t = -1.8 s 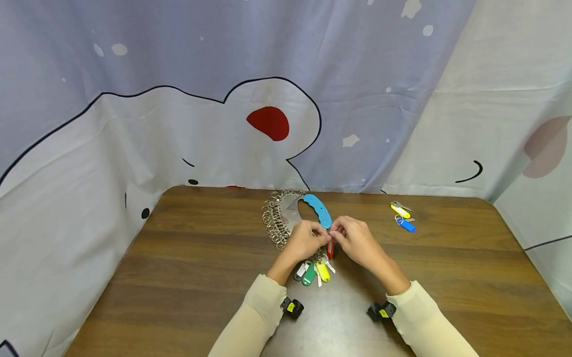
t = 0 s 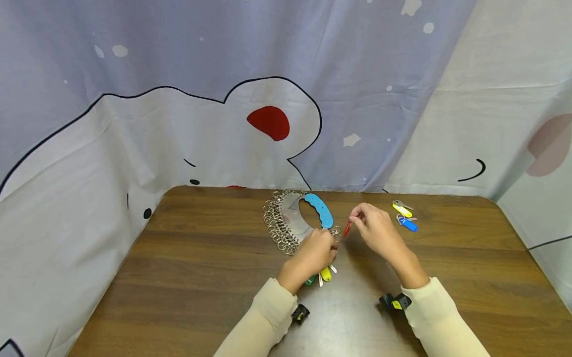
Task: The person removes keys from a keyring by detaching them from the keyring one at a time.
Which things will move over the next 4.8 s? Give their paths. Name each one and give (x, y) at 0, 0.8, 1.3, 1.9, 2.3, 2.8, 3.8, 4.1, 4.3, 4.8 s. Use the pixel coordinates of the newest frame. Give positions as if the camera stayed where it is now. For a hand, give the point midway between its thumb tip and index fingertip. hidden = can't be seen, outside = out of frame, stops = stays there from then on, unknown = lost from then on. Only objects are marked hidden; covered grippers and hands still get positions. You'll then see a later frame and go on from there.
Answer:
key with red tag: (347, 229) (378, 214) (404, 218) (432, 229) (422, 231) (419, 232) (412, 234) stops
left hand: (331, 250) (322, 222) (313, 231) (299, 239) (295, 237) (293, 244) (301, 240) (301, 237) (304, 237) (307, 234)
right hand: (347, 216) (377, 202) (404, 206) (428, 220) (412, 221) (396, 222) (351, 231) (333, 242) (325, 251) (323, 257)

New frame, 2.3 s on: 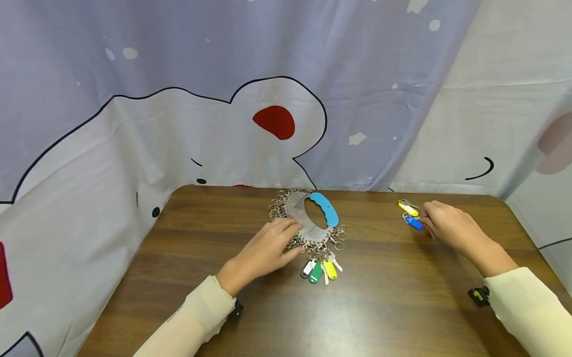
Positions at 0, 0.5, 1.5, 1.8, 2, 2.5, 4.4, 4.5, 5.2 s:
key with yellow tag: (330, 269) (330, 269) (330, 269) (330, 269) (330, 269) (330, 269) (331, 254) stops
left hand: (300, 236) (299, 243) (307, 239) (307, 235) (310, 235) (313, 233) (325, 244) (325, 242) (325, 238)
right hand: (419, 219) (402, 221) (357, 230) (338, 241) (331, 249) (328, 255) unknown

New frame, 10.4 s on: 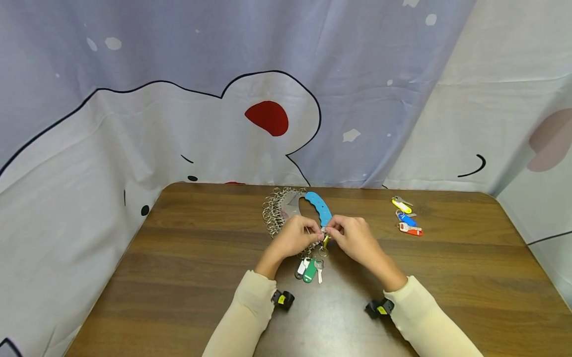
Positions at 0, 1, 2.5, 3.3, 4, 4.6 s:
key with yellow tag: (325, 242) (325, 243) (327, 240) (327, 242) (345, 220) (361, 213)
left hand: (318, 236) (319, 236) (320, 243) (318, 241) (326, 250) (328, 241)
right hand: (322, 229) (322, 229) (324, 233) (325, 229) (344, 208) (362, 201)

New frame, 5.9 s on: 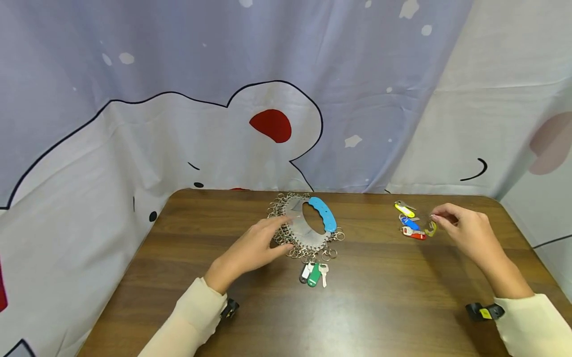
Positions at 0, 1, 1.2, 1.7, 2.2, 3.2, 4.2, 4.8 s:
key with yellow tag: (432, 229) (422, 244) (416, 243) hidden hidden (414, 243) stops
key with green tag: (315, 276) (315, 276) (315, 276) (315, 276) (315, 276) (315, 276) (322, 271) (324, 261)
left hand: (291, 231) (286, 243) (288, 245) (290, 247) (289, 243) (298, 249) (311, 251) (317, 244)
right hand: (425, 215) (406, 234) (399, 234) (392, 235) (364, 235) (315, 261) (320, 253) (320, 244)

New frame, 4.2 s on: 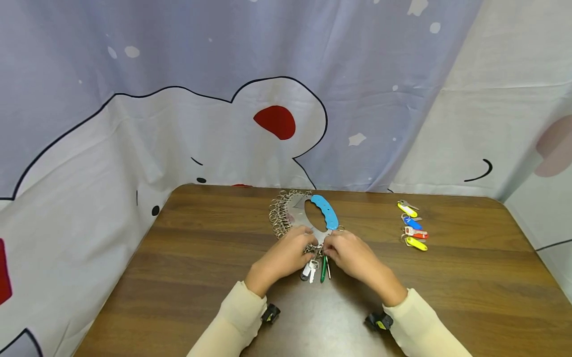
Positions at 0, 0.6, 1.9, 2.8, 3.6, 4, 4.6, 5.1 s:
key with green tag: (324, 269) (326, 259) (327, 252) (325, 250) (324, 247) (323, 248) stops
left hand: (312, 249) (319, 242) (318, 239) (318, 238) (319, 237) (320, 238) stops
right hand: (322, 251) (321, 242) (323, 237) stops

